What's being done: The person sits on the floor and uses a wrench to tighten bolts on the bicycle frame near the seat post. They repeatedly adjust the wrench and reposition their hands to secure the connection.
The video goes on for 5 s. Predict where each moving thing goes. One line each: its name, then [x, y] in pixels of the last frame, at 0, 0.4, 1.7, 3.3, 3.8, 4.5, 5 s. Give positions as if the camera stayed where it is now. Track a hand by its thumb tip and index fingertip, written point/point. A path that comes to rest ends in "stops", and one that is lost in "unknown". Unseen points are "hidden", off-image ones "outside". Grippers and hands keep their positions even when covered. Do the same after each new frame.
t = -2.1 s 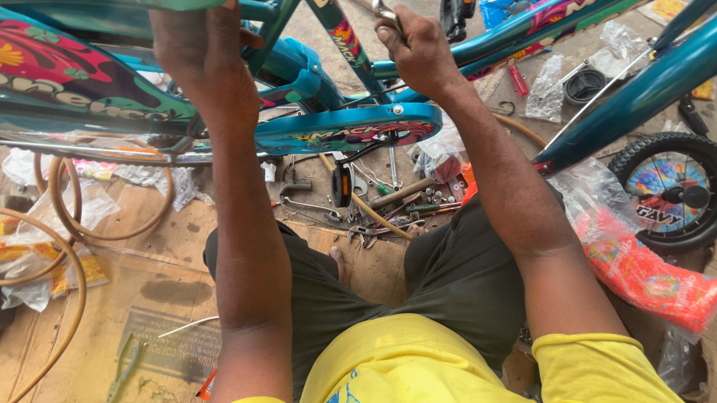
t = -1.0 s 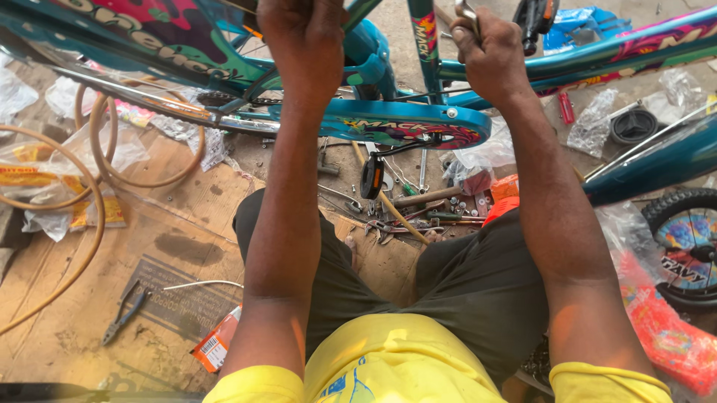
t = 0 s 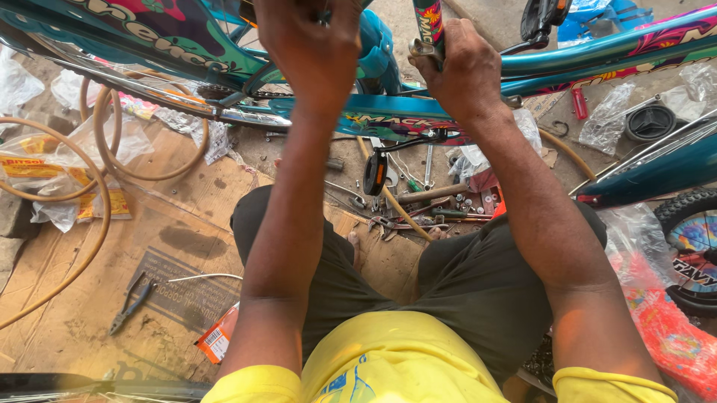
metal ring wrench: [423, 52] [418, 76] hidden [433, 4] outside outside [454, 14]
silver bolt: hidden hidden hidden hidden hidden [436, 87] [371, 130]
left hand: outside [424, 59]/[417, 37] outside unknown
right hand: [412, 58]/[440, 38] [425, 54]/[443, 40] outside [432, 15]/[429, 36] [432, 8]/[428, 30] [434, 3]/[425, 13] [442, 17]/[445, 32]

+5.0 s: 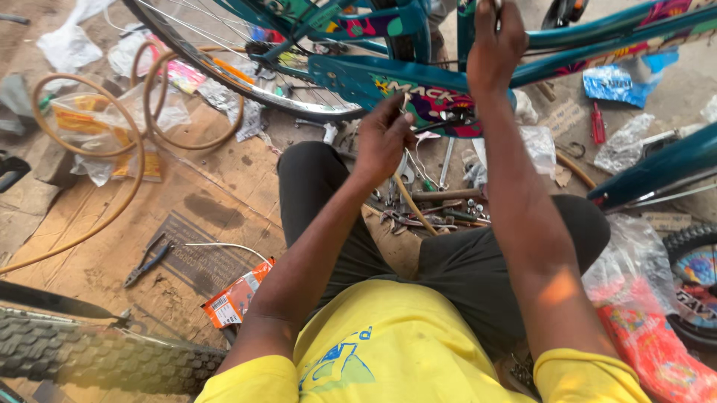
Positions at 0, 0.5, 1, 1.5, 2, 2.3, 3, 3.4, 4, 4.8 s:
metal ring wrench: [495, 9] [430, 151] [420, 149] [421, 157] [405, 137] [416, 140] [422, 138] [421, 139] [423, 137] [441, 125]
silver bolt: [402, 105] hidden hidden hidden [418, 135] [427, 136] [429, 138] [430, 135] [430, 136] [434, 114]
left hand: [410, 115]/[410, 98] [427, 136]/[436, 138] [417, 122]/[422, 121] [407, 125]/[431, 121] [423, 133]/[423, 135] [423, 134]/[422, 132] [423, 130]/[416, 136] [422, 129]/[415, 131] [425, 132]/[421, 117] [439, 119]/[439, 95]
right hand: [484, 9]/[484, 26] [432, 129]/[431, 125] [432, 142]/[427, 135] [435, 138]/[426, 144] [431, 143]/[432, 141] [442, 146]/[444, 135] [438, 141]/[438, 137] [446, 134]/[436, 131] [430, 143]/[427, 133] [444, 132]/[443, 121]

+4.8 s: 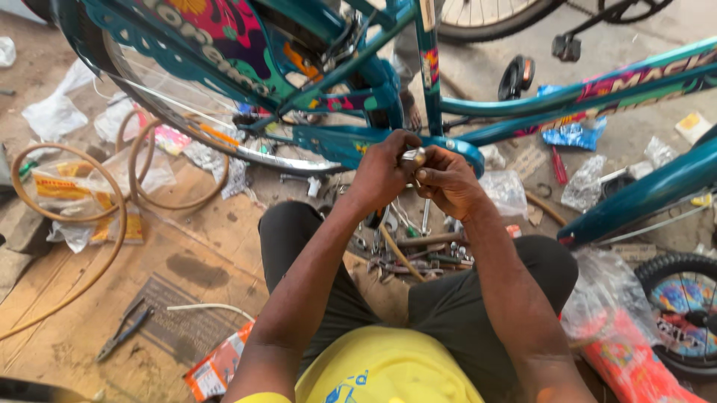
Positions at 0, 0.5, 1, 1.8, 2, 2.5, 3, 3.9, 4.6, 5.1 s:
metal ring wrench: [418, 163] [404, 29] [402, 38] [401, 53] [401, 52] [409, 25] [407, 19] hidden hidden [398, 35]
left hand: [416, 159]/[413, 137] [395, 34]/outside [402, 20]/[404, 18] [396, 49]/[397, 28] [401, 52]/[402, 37] [401, 36]/[404, 21] [428, 12]/[419, 10] [384, 11]/[403, 22] [405, 48]/[408, 15] [404, 60]/outside
right hand: [422, 170]/[420, 160] outside outside outside outside [484, 42]/[475, 47] [418, 211]/[407, 207] outside/[405, 8] [442, 145]/[437, 138] [410, 9]/[410, 2]

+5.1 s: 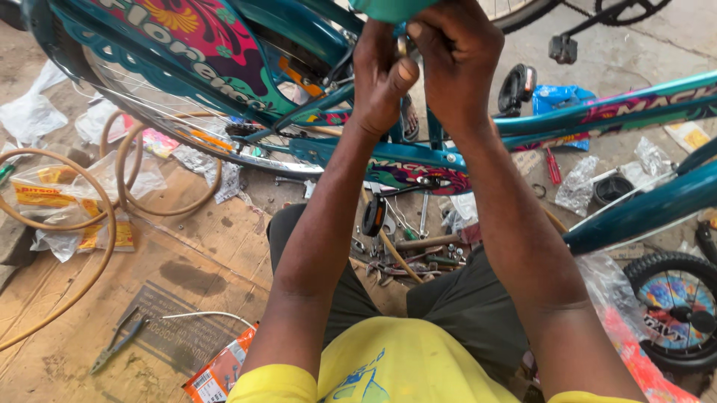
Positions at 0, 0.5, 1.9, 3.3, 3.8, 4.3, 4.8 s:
metal ring wrench: [401, 48] [406, 60] [406, 64] [404, 66] [401, 71] stops
left hand: [408, 74]/[406, 1] [414, 83]/[409, 16] [413, 91]/[404, 16] [410, 96]/[407, 20] [405, 100]/[401, 24] [402, 102]/[404, 36] [402, 101]/[404, 33]
right hand: [414, 24]/[415, 18] [408, 33]/[410, 20] [431, 50]/[436, 31] [418, 52]/[423, 41] [448, 66]/[433, 47] [438, 67]/[427, 44] [433, 67]/[426, 45]

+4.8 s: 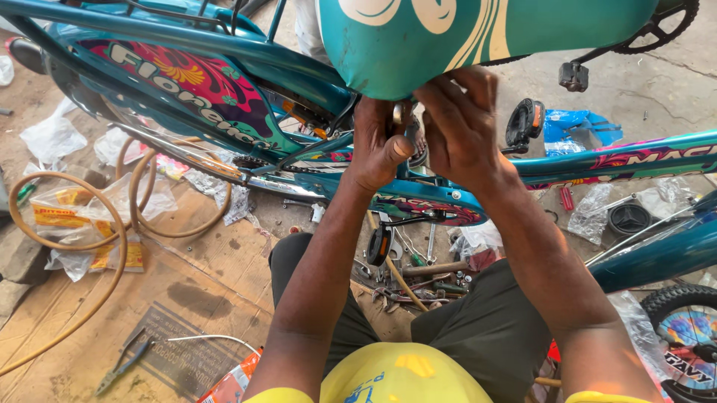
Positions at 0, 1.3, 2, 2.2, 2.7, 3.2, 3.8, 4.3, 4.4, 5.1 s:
metal ring wrench: [400, 115] hidden [391, 95] [397, 114] [395, 108] [393, 114] [414, 111] [429, 110] [435, 96] [429, 104]
teal bicycle saddle: [448, 31] [437, 38] [421, 29] [426, 31] [420, 34] [404, 51] stops
left hand: [398, 150]/[405, 73] [422, 98]/[407, 73] [416, 76]/[412, 66] [418, 87]/[420, 83] [424, 105]/[415, 71] [408, 144]/[407, 61] [389, 114]/[386, 93] [345, 81]/[319, 61] [348, 77]/[320, 48] [407, 72]/[336, 17]
right hand: [434, 111]/[425, 92] [503, 81]/[556, 28] [557, 16]/outside [558, 12]/outside [538, 47]/[531, 27] [395, 69]/[400, 60] [397, 184]/[388, 158] [440, 121]/[433, 120] [447, 108]/[443, 108] [427, 109]/[433, 122]

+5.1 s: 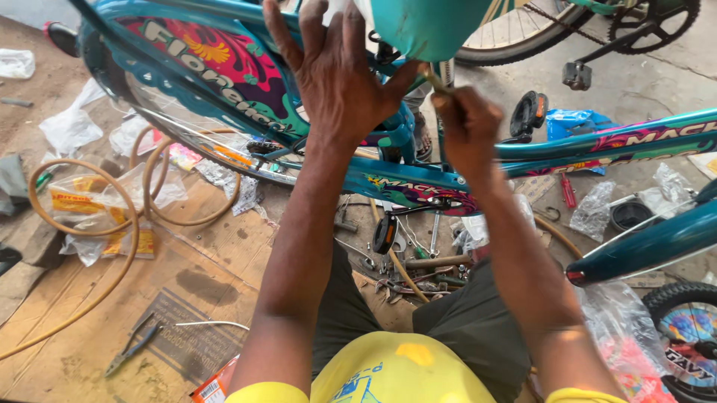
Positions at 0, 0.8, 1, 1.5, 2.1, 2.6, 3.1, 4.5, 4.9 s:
metal ring wrench: [439, 87] [465, 68] [518, 65] [474, 85] [501, 73] [523, 64] [431, 79] [424, 80] [446, 80]
left hand: [419, 53]/outside [408, 52]/outside [392, 75]/[350, 57] [424, 62]/[413, 64] [413, 54]/[402, 54] [421, 90]/[398, 67] [339, 55]/[350, 26] [360, 45]/[386, 18] [359, 41]/[391, 31]
right hand: [437, 93]/[443, 106] [447, 68]/[465, 78] [450, 51]/[474, 60] [454, 73]/[468, 85] [427, 81]/[425, 87] [456, 52]/[473, 60] [438, 79]/[443, 89] [428, 87]/[421, 96] [439, 69]/[444, 81]

